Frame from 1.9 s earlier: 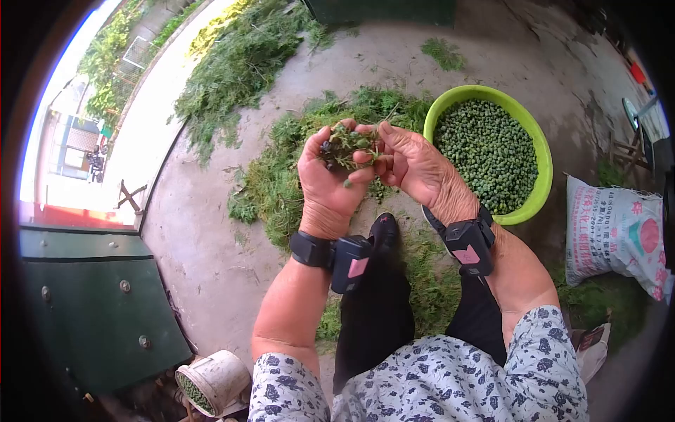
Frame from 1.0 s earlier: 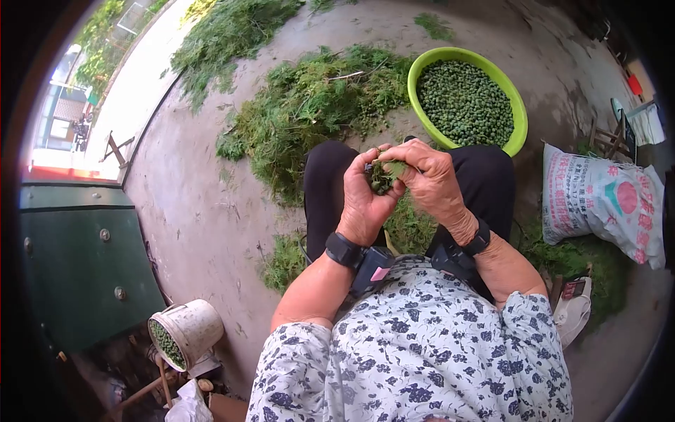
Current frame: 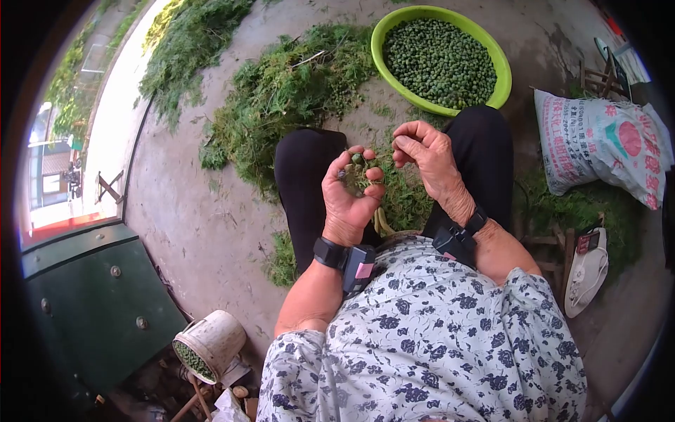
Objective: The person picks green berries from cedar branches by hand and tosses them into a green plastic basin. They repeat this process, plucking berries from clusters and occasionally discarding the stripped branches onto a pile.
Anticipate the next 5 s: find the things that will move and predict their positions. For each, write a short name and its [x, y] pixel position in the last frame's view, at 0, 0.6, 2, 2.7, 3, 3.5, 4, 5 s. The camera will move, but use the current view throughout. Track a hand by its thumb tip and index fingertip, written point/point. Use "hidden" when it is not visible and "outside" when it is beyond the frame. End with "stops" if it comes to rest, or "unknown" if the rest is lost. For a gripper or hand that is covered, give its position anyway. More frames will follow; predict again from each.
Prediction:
cedar sprigs with green berries: [356, 175] [354, 174] [371, 176] [372, 178] [371, 175] [376, 176] [366, 169] [372, 170]
left hand: [344, 155]/[355, 149] [343, 154]/[352, 148] [361, 153]/[371, 157] [360, 150]/[371, 156] [355, 149]/[370, 154] [361, 150]/[380, 157] [344, 149]/[368, 141] [353, 149]/[377, 139]
right hand: [398, 139]/[395, 136] [391, 151]/[390, 148] [396, 148]/[387, 141] [378, 170]/[372, 161] [384, 162]/[379, 157] [384, 150]/[380, 150] [386, 158]/[383, 150] [394, 141]/[385, 141]

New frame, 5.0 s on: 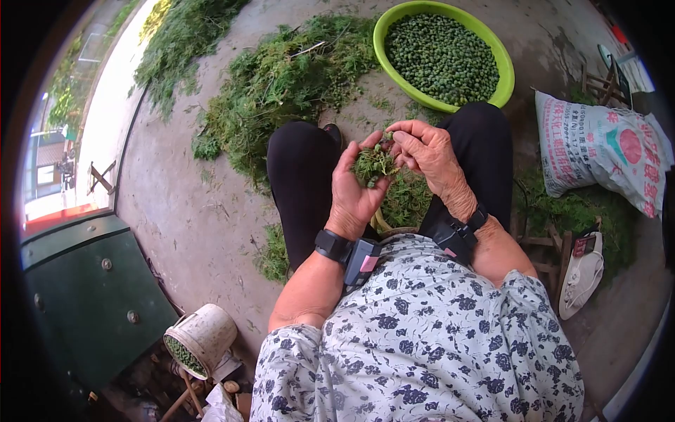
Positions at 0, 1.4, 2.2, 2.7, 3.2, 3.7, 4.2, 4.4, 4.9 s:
cedar sprigs with green berries: [372, 165] [368, 161] [364, 159] [364, 160] [362, 159] [361, 159] [360, 158] [362, 159] [369, 161]
handful of green berries: hidden [399, 148] [405, 143] [407, 147] [406, 147] [402, 155] [394, 161] [403, 153] [408, 155]
left hand: [353, 142]/[379, 132] [347, 142]/[370, 129] [342, 142]/[364, 128] [342, 140]/[365, 127] [339, 139]/[365, 125] [339, 139]/[365, 125] [340, 139]/[366, 125] [339, 138]/[365, 125] [348, 141]/[375, 130]
right hand: [398, 135]/[388, 134] [385, 153]/[385, 136] [399, 140]/[395, 135] [391, 143]/[388, 140] [391, 149]/[389, 140] [386, 160]/[386, 151] [381, 167]/[379, 154] [385, 159]/[386, 149] [388, 143]/[381, 132]

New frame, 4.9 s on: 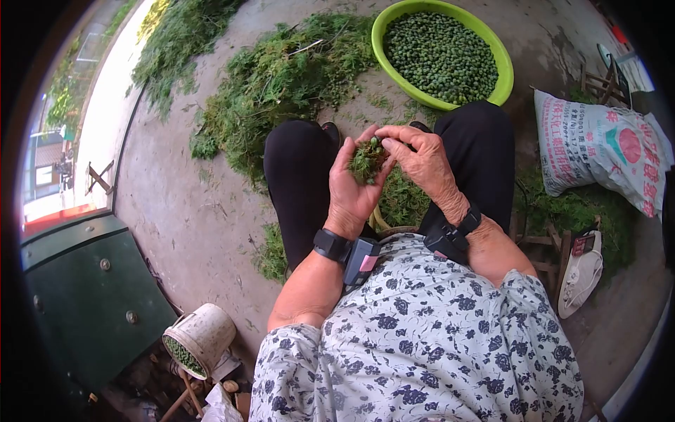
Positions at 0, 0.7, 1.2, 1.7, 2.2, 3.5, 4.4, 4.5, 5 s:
right hand: [387, 142]/[379, 131] [405, 137]/[393, 130] [389, 151]/[383, 141] [417, 126]/[409, 132] [377, 165]/[370, 153] [384, 160]/[381, 145] [391, 152]/[385, 147] [400, 141]/[391, 141] [379, 162]/[375, 152]

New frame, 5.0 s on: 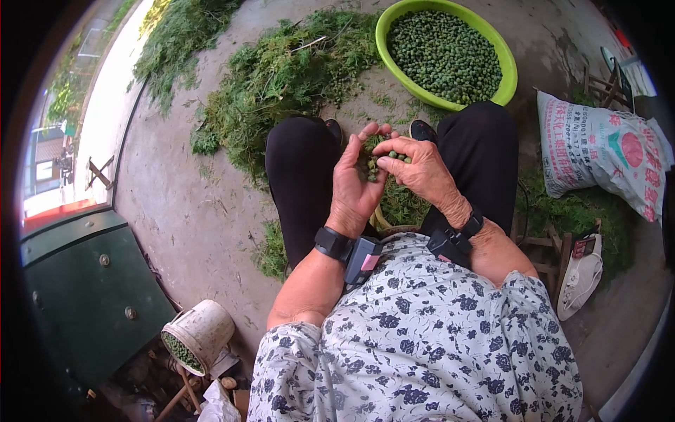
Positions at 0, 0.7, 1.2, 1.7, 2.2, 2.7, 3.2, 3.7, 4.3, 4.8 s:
handful of green berries: [399, 157] [407, 149] [409, 148] [402, 152] [394, 157] [412, 153] [395, 164] [384, 173] [378, 170] [379, 172]
left hand: [352, 134]/[375, 125] [353, 136]/[382, 127] [353, 136]/[382, 126] [355, 136]/[382, 127] [356, 136]/[384, 128] [347, 136]/[373, 126] [340, 134]/[369, 122] [338, 135]/[366, 122] [346, 133]/[370, 123] [348, 134]/[374, 126]
right hand: [382, 161]/[378, 151] [392, 147]/[390, 139] [388, 150]/[388, 140] [391, 153]/[389, 144] [380, 157]/[381, 146] [412, 126]/[396, 128] [380, 170]/[374, 157] [373, 183]/[371, 169] [369, 181]/[365, 165] [368, 183]/[365, 167]

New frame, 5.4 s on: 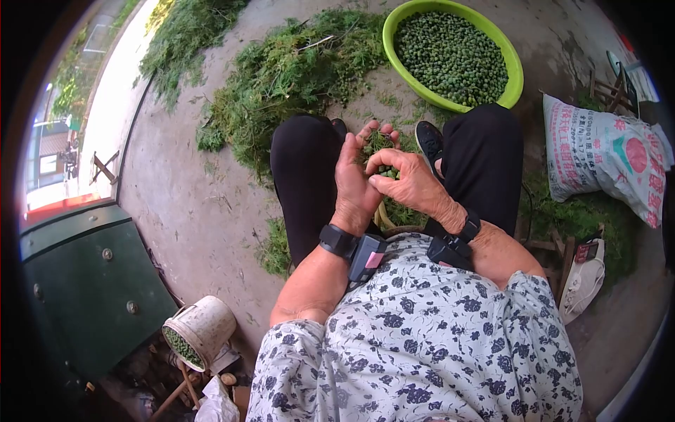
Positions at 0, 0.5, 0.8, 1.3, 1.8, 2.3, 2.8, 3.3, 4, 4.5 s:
handful of green berries: [387, 172] [386, 168] [387, 167] [384, 174] [385, 171] [412, 163] [413, 154] [413, 148] [409, 151] [395, 152]
left hand: [349, 134]/[377, 125] [352, 132]/[382, 121] [349, 131]/[377, 120] [365, 135]/[374, 125] [361, 135]/[373, 128] [345, 133]/[370, 120] [348, 132]/[371, 120] [352, 133]/[373, 124] stops
right hand: [375, 180]/[373, 168] [374, 172]/[374, 161] [375, 171]/[376, 162] [376, 162]/[369, 157] [377, 164]/[372, 157] [412, 154]/[400, 143] [392, 154]/[392, 149] [396, 151]/[395, 143] [391, 151]/[388, 140] [384, 154]/[383, 140]

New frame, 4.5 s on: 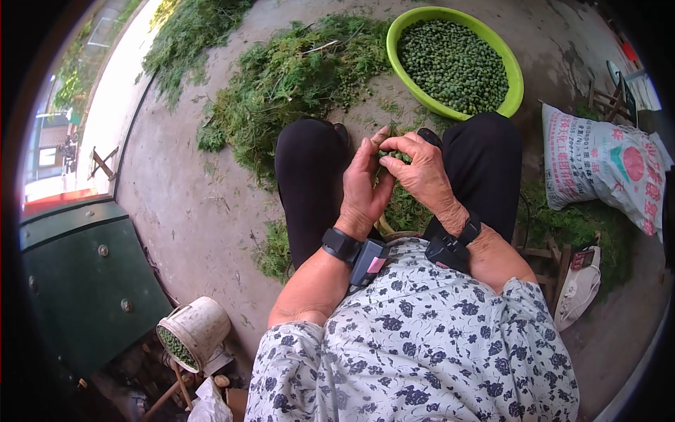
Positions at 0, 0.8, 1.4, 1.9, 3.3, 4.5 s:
handful of green berries: [399, 157] [401, 162] [425, 160] [438, 150] [379, 189] [288, 158]
left hand: [361, 139]/[381, 134] [352, 139]/[372, 135] [347, 137]/[372, 130] [350, 137]/[379, 127] [380, 158]/[394, 154] [286, 141]/[288, 144]
right hand: [387, 159]/[386, 146] [388, 160]/[382, 150] [421, 145]/[413, 139] [438, 132]/[429, 125] [380, 168]/[368, 152] [372, 115]/[364, 114]

